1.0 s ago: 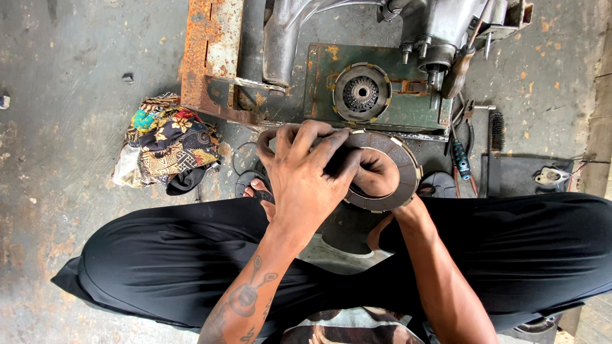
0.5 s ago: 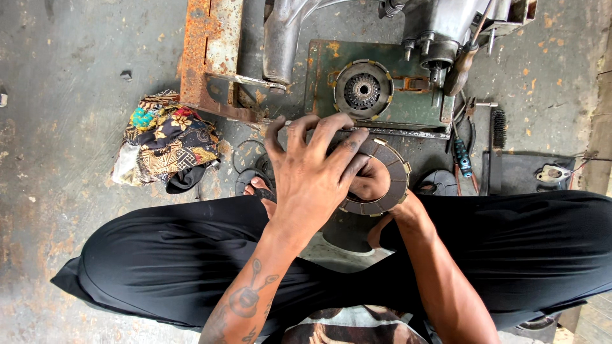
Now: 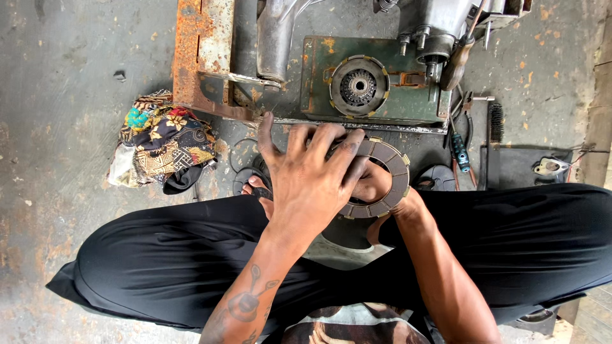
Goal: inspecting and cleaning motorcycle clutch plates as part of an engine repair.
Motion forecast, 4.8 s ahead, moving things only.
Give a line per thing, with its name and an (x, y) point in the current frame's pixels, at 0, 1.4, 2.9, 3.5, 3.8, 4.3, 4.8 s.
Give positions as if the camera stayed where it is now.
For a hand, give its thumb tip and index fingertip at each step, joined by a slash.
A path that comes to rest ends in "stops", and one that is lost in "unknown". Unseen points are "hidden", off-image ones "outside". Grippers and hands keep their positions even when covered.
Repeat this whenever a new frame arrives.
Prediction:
ring-shaped clutch friction plate: (368, 177) (370, 156) (413, 108) (414, 104) (390, 113) (380, 120) (379, 117)
ring-shaped clutch friction plate: (330, 164) (355, 152) (340, 89) (345, 121) (317, 153) (302, 170) (369, 139)
left hand: (363, 152)/(358, 133) (354, 141)/(345, 95) (295, 97)/(326, 93) (315, 105)/(331, 112) (316, 143)/(310, 142) (286, 167)/(281, 169) (363, 109)/(366, 112)
right hand: (342, 183)/(345, 176) (339, 148)/(343, 163) (465, 95)/(453, 98) (470, 94)/(454, 102) (444, 97)/(429, 108) (429, 103)/(415, 114) (414, 103)/(405, 123)

